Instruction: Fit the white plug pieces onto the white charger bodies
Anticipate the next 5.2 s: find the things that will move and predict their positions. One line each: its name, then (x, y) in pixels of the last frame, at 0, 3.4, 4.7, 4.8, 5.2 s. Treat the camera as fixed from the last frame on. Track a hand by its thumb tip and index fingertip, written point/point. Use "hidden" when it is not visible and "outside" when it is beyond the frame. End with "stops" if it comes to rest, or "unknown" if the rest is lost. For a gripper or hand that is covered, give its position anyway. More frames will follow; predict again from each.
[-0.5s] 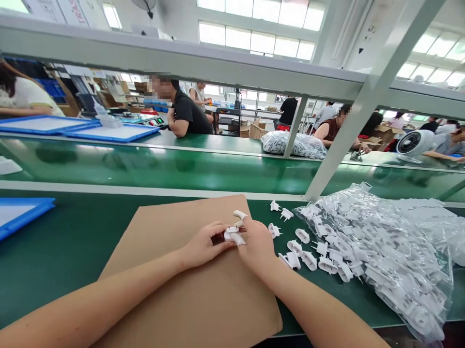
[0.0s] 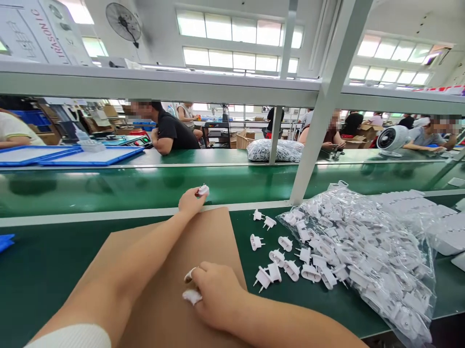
white charger with plug: (203, 190) hidden (50, 195) stops
white two-pin plug piece: hidden (253, 245) (231, 252) (226, 257) (225, 257)
left hand: (208, 193)/(204, 192) (118, 149)/(148, 190) (251, 234)/(257, 218) stops
right hand: (188, 299)/(187, 284) (257, 246)/(247, 240) (233, 259)/(232, 252) (236, 262)/(234, 257) (239, 258)/(232, 260)

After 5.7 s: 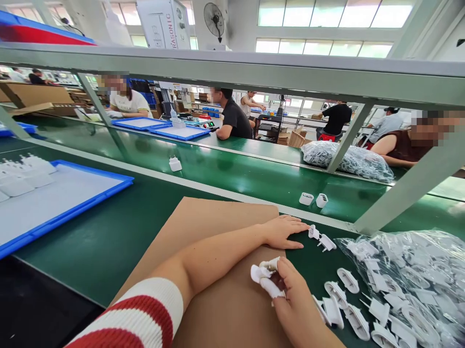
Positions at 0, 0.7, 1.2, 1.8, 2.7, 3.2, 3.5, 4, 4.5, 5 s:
white charger body: (306, 199) (306, 199) (306, 199) (284, 195) (282, 256) (262, 246) (261, 248) (258, 251) (260, 252) (268, 241)
white two-pin plug piece: (258, 274) (259, 269) (257, 276) (262, 281) (286, 247) (280, 249) (274, 248) (265, 249) (266, 248) (271, 232)
left hand: (303, 248)/(312, 230) (303, 250)/(312, 234) (303, 250)/(312, 236) (278, 197)/(275, 184) (276, 262)/(274, 246) (275, 262)/(277, 254) (276, 264)/(275, 253) (276, 263)/(270, 257) (275, 262)/(270, 257) (276, 235)/(274, 225)
right hand: (269, 285)/(266, 284) (261, 272)/(264, 277) (260, 280)/(260, 276) (262, 295)/(259, 286) (286, 253)/(287, 240) (282, 247)/(284, 244) (277, 253)/(281, 238) (279, 256)/(270, 252) (282, 259)/(271, 253) (290, 245)/(294, 223)

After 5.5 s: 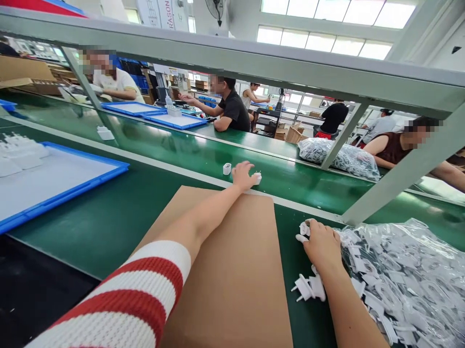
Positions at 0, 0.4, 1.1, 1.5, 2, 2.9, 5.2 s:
white charger body: (256, 179) (178, 150) stops
white two-pin plug piece: (258, 175) (176, 144) stops
white charger body: (227, 169) (219, 165) (266, 233) (266, 239) (264, 238) (264, 210) (209, 160)
white two-pin plug piece: (304, 229) (297, 227) (281, 229) (269, 234) (265, 234) (266, 204) (209, 155)
left hand: (253, 173)/(248, 166) (225, 166)/(221, 165) (269, 243)/(267, 234) (269, 248)/(267, 241) (269, 247)/(265, 243) (263, 212)/(264, 202) unknown
right hand: (311, 237)/(307, 226) (294, 234)/(294, 225) (279, 232)/(279, 230) (283, 245)/(275, 240) (277, 245)/(269, 242) (298, 235)/(297, 218) (300, 257)/(303, 254)

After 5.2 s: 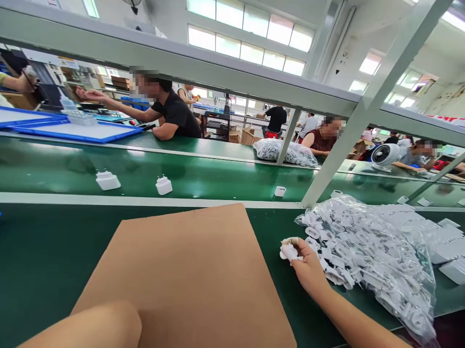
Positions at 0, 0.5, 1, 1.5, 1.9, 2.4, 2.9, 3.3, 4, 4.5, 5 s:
white charger body: (280, 191) (280, 191) (280, 191) (280, 191) (280, 191) (266, 192) (272, 251) (246, 248) (234, 246) (235, 255) (239, 260)
white two-pin plug piece: (288, 251) (236, 272) (241, 273) (241, 277) (242, 279) (245, 282) (278, 251) (250, 243) (233, 244) (239, 248) (242, 250)
right hand: (281, 250)/(282, 246) (221, 281)/(230, 266) (222, 293)/(223, 285) (221, 297)/(221, 289) (221, 294)/(220, 287) (221, 293)/(221, 286) (254, 237)/(252, 232) (251, 238)/(246, 230) (251, 245)/(248, 249) (254, 242)/(250, 245) (248, 243)/(243, 234)

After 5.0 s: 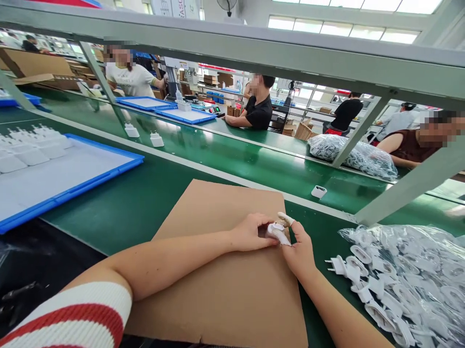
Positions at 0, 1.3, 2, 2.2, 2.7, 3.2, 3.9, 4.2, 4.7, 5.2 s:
white charger body: (273, 231) (280, 208) (245, 173) (237, 165) stops
white two-pin plug piece: (276, 227) (281, 203) (247, 169) (238, 160) stops
white charger body: (319, 192) (319, 192) (319, 192) (319, 192) (288, 180) (296, 240) (283, 239) (282, 239) (283, 234) (280, 239)
white two-pin plug piece: hidden hidden (346, 261) (332, 237) (326, 233) (327, 236) (294, 233) (297, 229) (294, 239) (282, 236)
left hand: (279, 243)/(279, 233) (275, 212)/(276, 204) (252, 169)/(243, 153) (274, 182)/(273, 166) (284, 183)/(283, 178) (286, 250)/(283, 234) (288, 251)/(282, 248) (287, 252)/(283, 239) (286, 253)/(286, 232) (289, 253)/(285, 248)
right hand: (279, 233)/(277, 222) (288, 224)/(293, 213) (356, 279)/(337, 260) (339, 245)/(326, 237) (312, 234)/(307, 229) (307, 233)/(304, 228) (295, 237)/(298, 233) (297, 237)/(303, 222) (293, 245)/(296, 235) (288, 243)/(281, 229)

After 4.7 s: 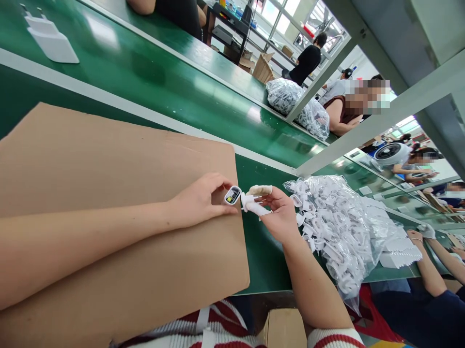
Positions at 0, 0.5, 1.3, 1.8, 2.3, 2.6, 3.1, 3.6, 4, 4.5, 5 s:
white charger body: (232, 195) (229, 202) (227, 202) (230, 201) (256, 152) (217, 108) (226, 114) stops
white two-pin plug piece: (246, 201) (231, 199) (230, 198) (234, 196) (263, 139) (223, 101) (234, 103) stops
white charger body: hidden hidden (294, 153) (294, 153) (294, 153) (294, 153) (294, 153) (279, 146) (270, 192) (238, 203) (227, 204)
white two-pin plug piece: hidden hidden hidden hidden (260, 193) (260, 195) (229, 217) (233, 213) (242, 201) (249, 194) (234, 200)
left hand: (235, 212)/(237, 189) (239, 212)/(235, 206) (238, 211)/(231, 208) (238, 210)/(230, 205) (229, 153)/(225, 146) (203, 117)/(195, 107) (246, 132)/(243, 113) (268, 151)/(266, 142) (235, 191)/(234, 182) (231, 210)/(229, 184) (234, 215)/(235, 206)
right hand: (245, 204)/(249, 192) (239, 203)/(231, 189) (242, 202)/(230, 199) (242, 200)/(233, 197) (267, 204)/(255, 184) (266, 204)/(261, 186) (221, 225)/(230, 213) (223, 219)/(228, 210) (238, 202)/(242, 200) (251, 198)/(248, 192) (246, 202)/(236, 192)

